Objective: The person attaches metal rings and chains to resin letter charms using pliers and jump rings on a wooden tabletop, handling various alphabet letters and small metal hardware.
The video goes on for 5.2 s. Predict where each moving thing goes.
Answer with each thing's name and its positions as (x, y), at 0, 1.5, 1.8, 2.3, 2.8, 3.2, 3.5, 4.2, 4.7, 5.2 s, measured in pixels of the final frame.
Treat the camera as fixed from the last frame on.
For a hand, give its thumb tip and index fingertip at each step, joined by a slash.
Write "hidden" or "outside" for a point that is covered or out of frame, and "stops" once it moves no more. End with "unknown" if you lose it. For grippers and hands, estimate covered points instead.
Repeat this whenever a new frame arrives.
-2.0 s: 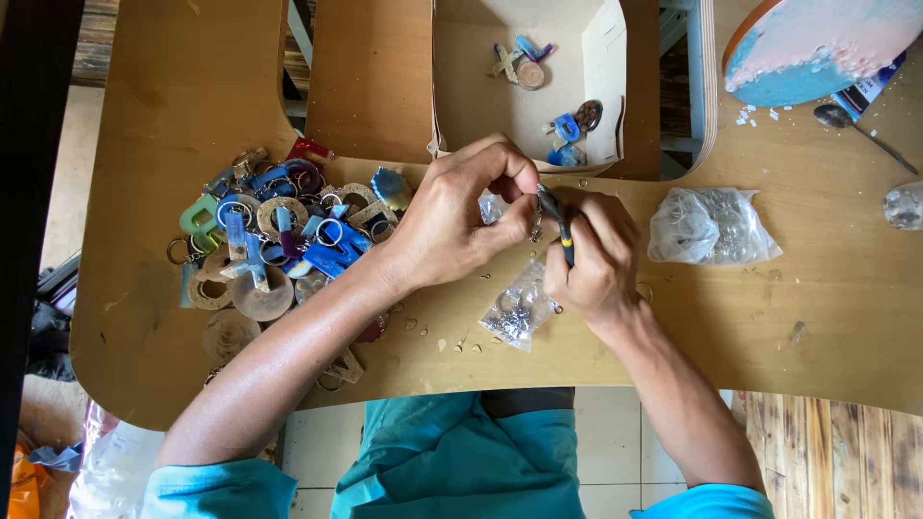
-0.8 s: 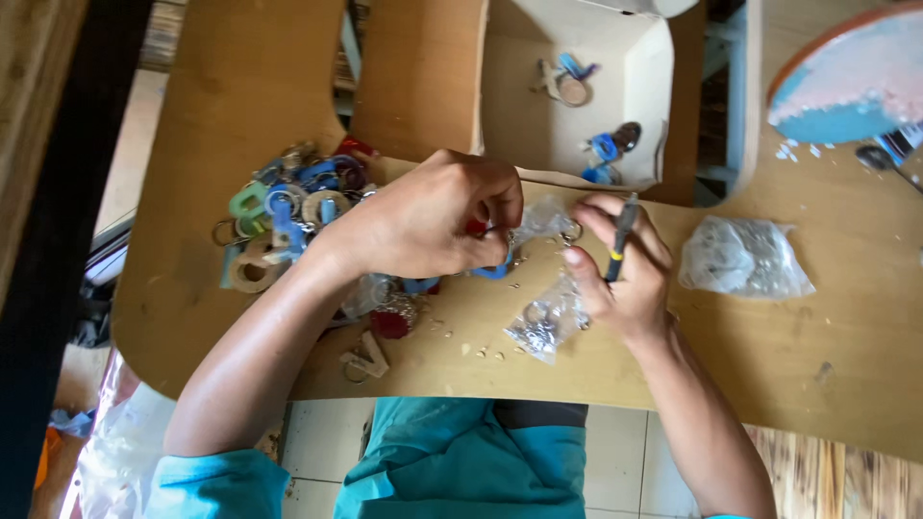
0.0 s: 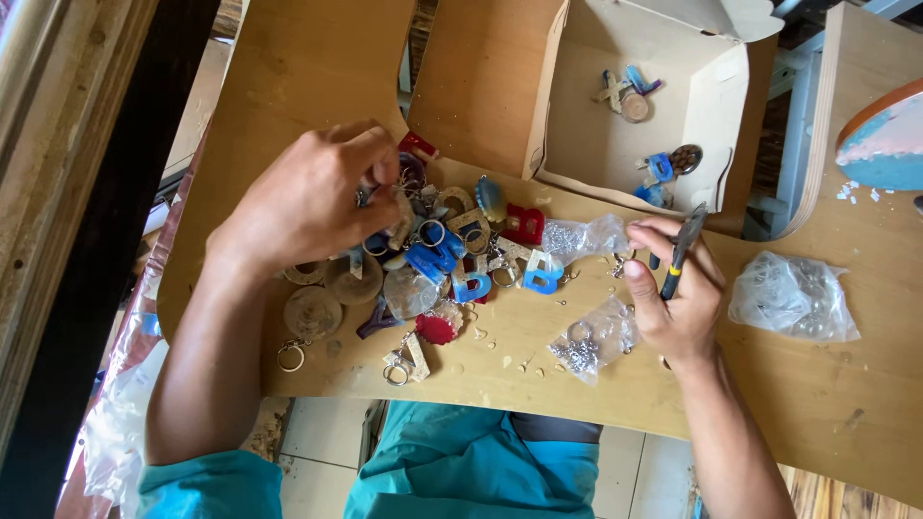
black needle-nose pliers with yellow band: (681, 251) outside outside outside outside outside outside outside outside outside
gold letter E keychain: (399, 216) (414, 229) stops
blue resin letter charm: (659, 167) hidden hidden hidden hidden hidden hidden (789, 258) hidden hidden
round blue and white resin charm: (653, 195) (653, 195) (658, 197) (646, 181) (636, 166) stops
left hand: (395, 196)/(392, 186) (623, 196)/(636, 182) (656, 223)/(637, 183) (653, 165)/(644, 163) (622, 175)/(626, 120) (589, 186)/(579, 192) (600, 183)/(579, 190) (772, 287)/(777, 287) (776, 322)/(746, 315) (780, 324)/(742, 319)
right hand: (632, 257)/(632, 226) outside outside outside outside outside outside outside outside (910, 255)/(914, 240)

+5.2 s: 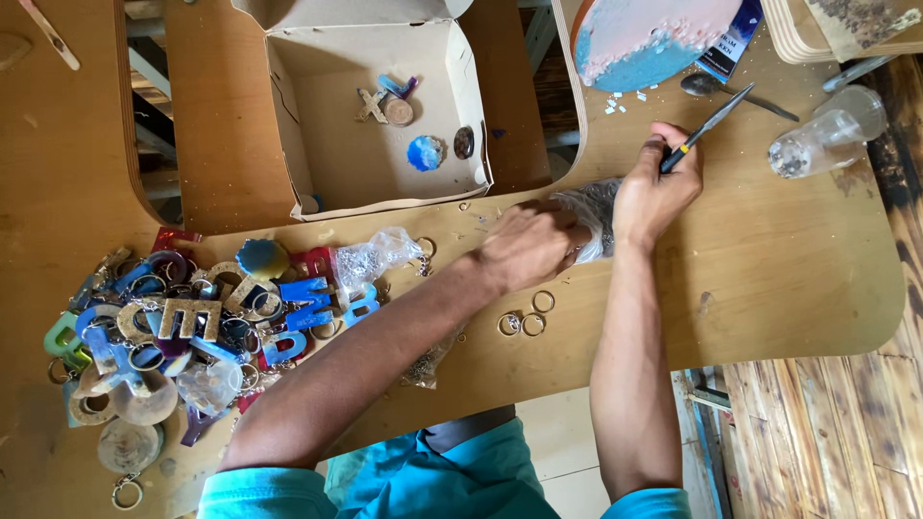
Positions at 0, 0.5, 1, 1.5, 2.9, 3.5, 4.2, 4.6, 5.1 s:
black needle-nose pliers with yellow band: (701, 133) (699, 132) (698, 132) (698, 132) (693, 133) (692, 130) (693, 131) (686, 126) (663, 122)
blue resin letter charm: hidden hidden hidden hidden hidden hidden (538, 222) (510, 247) (507, 249)
metal key ring with chain: hidden hidden hidden hidden hidden hidden (572, 232) (542, 263) (516, 249)
left hand: (575, 253)/(551, 261) (553, 236)/(557, 238) (559, 252)/(563, 257) (560, 239)/(563, 249) (575, 230)/(574, 244) (574, 230)/(573, 243) (559, 234)/(565, 228) (523, 263)/(538, 258) (505, 258)/(519, 253)
right hand: (657, 143)/(653, 129) (653, 142)/(649, 127) (652, 143)/(648, 129) (653, 141)/(649, 127) (651, 141)/(647, 128) (649, 140)/(646, 126) (648, 140)/(645, 127) (639, 141)/(637, 115) (619, 136)/(609, 119)

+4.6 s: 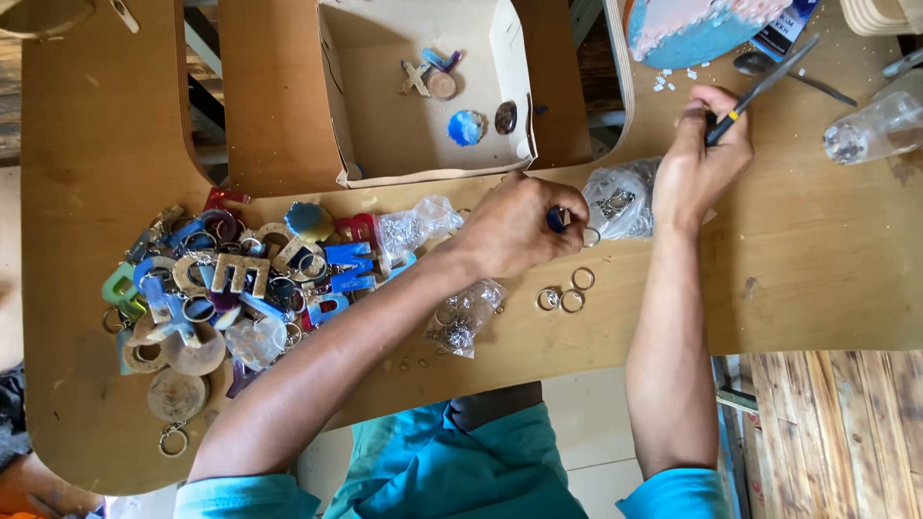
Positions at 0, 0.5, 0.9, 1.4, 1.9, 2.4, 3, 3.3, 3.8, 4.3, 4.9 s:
black needle-nose pliers with yellow band: (747, 99) (724, 94) (720, 96) (720, 95) (730, 96) (590, 144) (529, 176) (528, 176) (552, 159) (492, 206) (489, 210)
blue resin letter charm: (557, 219) (551, 224) hidden hidden hidden (458, 194) (400, 184) (395, 186) (401, 207) (431, 231) hidden
metal key ring with chain: (588, 236) (559, 225) (541, 218) (540, 216) (540, 215) (539, 213) (489, 193) (483, 194) (497, 208) hidden hidden
metal key ring with chain: hidden hidden (534, 254) (521, 240) (503, 220) (475, 189) (440, 228) (438, 230) (443, 237) hidden hidden
left hand: (569, 236)/(585, 231) (548, 233)/(563, 228) (519, 201)/(528, 205) (521, 245)/(531, 249) (540, 251)/(531, 252) (522, 207)/(523, 193) (467, 183)/(464, 175) (458, 186)/(455, 179) (447, 212)/(454, 206) (457, 231)/(458, 216) (451, 221)/(463, 218)
right hand: (694, 115)/(694, 88) (674, 110)/(664, 92) (670, 114)/(662, 93) (671, 112)/(664, 94) (682, 112)/(674, 92) (558, 202)/(531, 165) (500, 232)/(478, 224) (498, 239)/(485, 220) (507, 210)/(497, 205) (473, 219)/(466, 221) (467, 217)/(473, 221)

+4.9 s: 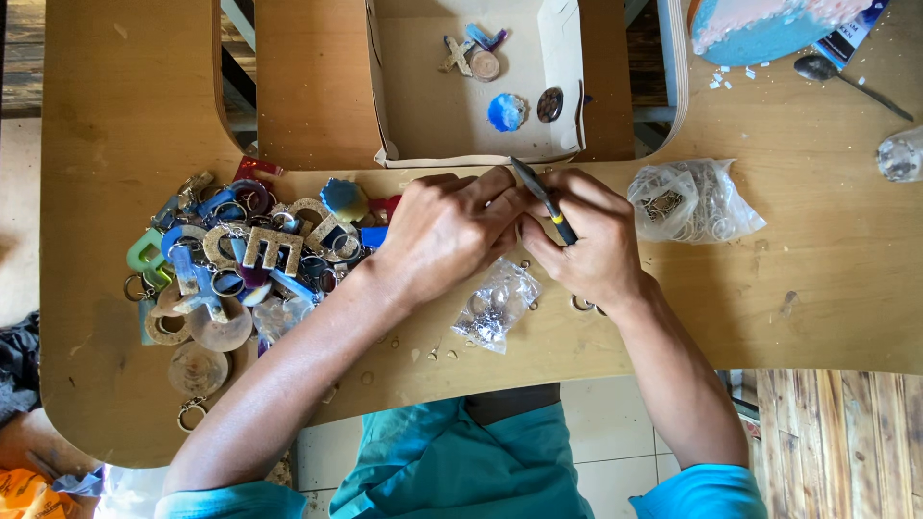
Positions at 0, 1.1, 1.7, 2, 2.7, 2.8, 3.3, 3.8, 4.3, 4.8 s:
black needle-nose pliers with yellow band: (545, 200) (527, 199) (542, 185) (527, 234) (586, 162) (606, 154) (579, 170) (581, 172) (587, 173) (581, 166)
blue resin letter charm: hidden (393, 155) (425, 175) (419, 172) (438, 191) (456, 206) (475, 216) stops
left hand: (508, 210)/(520, 207) (425, 154)/(432, 147) (460, 181)/(458, 175) (455, 176)/(456, 169) (469, 199)/(473, 192) (487, 217)/(487, 207) (513, 226)/(511, 215) (517, 219)/(511, 209) (515, 217)/(510, 206) (513, 211)/(508, 205)
right hand: (521, 206)/(527, 211) (507, 233)/(508, 226) (523, 225)/(517, 217) (533, 265)/(526, 249) (533, 219)/(537, 207) (542, 208)/(549, 196) (523, 215)/(530, 207) (521, 217)/(528, 209) (531, 213)/(533, 207) (525, 205)/(527, 198)

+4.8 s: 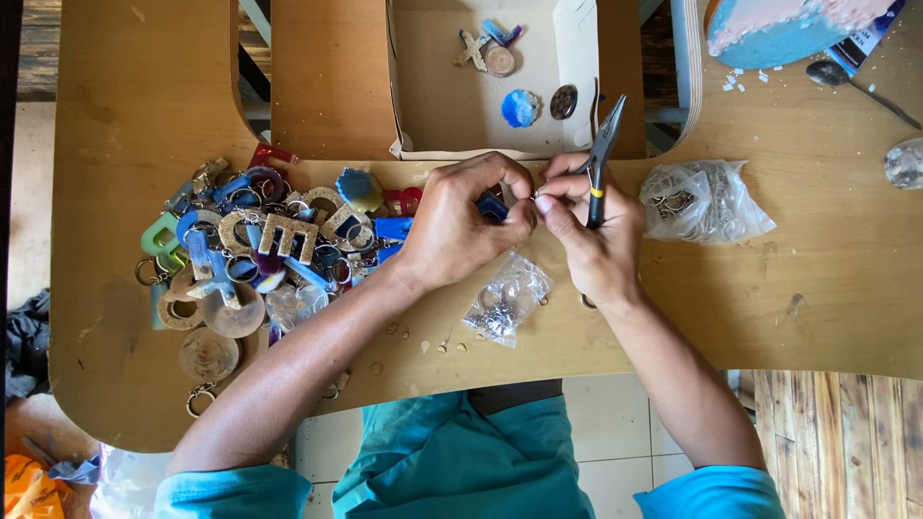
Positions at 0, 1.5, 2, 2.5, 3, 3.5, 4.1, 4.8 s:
black needle-nose pliers with yellow band: (598, 161) (589, 154) (582, 154) (582, 157) (552, 195) (551, 211) (545, 225) (552, 215)
blue resin letter charm: (492, 206) hidden hidden hidden (457, 185) (458, 183) (487, 196) (484, 185)
left hand: (530, 204)/(525, 198) (535, 207)/(536, 195) (531, 212)/(535, 204) (532, 209)/(521, 202) (509, 177)/(503, 174) (510, 189)/(508, 181) (486, 213)/(501, 177) (464, 208)/(504, 176)
right hand: (540, 199)/(543, 193) (545, 198)/(543, 196) (544, 207)/(540, 210) (542, 206)/(537, 213) (559, 198)/(532, 176) (560, 206)/(533, 222) (548, 224)/(529, 231) (557, 218)/(536, 225)

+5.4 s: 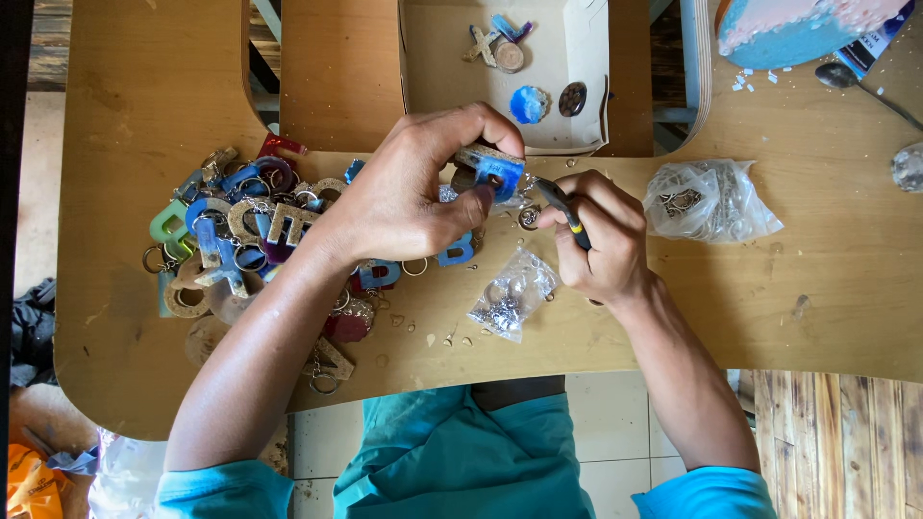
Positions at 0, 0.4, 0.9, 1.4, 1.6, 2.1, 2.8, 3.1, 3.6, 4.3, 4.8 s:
black needle-nose pliers with yellow band: (562, 209) (563, 205) (565, 201) (566, 204) (564, 200) (566, 201) (564, 207) (567, 212) (595, 203) (614, 173) (797, 133)
blue resin letter charm: (493, 172) (495, 175) (508, 180) (507, 180) (501, 183) (501, 182) (511, 193) (514, 197) (531, 212) (329, 248) (348, 228)
left hand: (474, 193)/(514, 163) (474, 197)/(516, 164) (523, 179)/(531, 169) (522, 183)/(532, 180) (520, 183)/(526, 179) (520, 181)/(525, 177) (532, 192)/(536, 188) (530, 192)/(535, 191) (516, 204)/(526, 198) (305, 243)/(314, 236) (321, 213)/(324, 205)
right hand: (567, 212)/(547, 220) (571, 211)/(549, 219) (572, 210)/(551, 208) (583, 207)/(572, 208) (584, 205)/(578, 202) (582, 193)/(569, 166) (576, 203)/(568, 193) (584, 212)/(573, 216) (576, 220)/(562, 168) (580, 202)/(559, 162) (731, 154)/(732, 98)

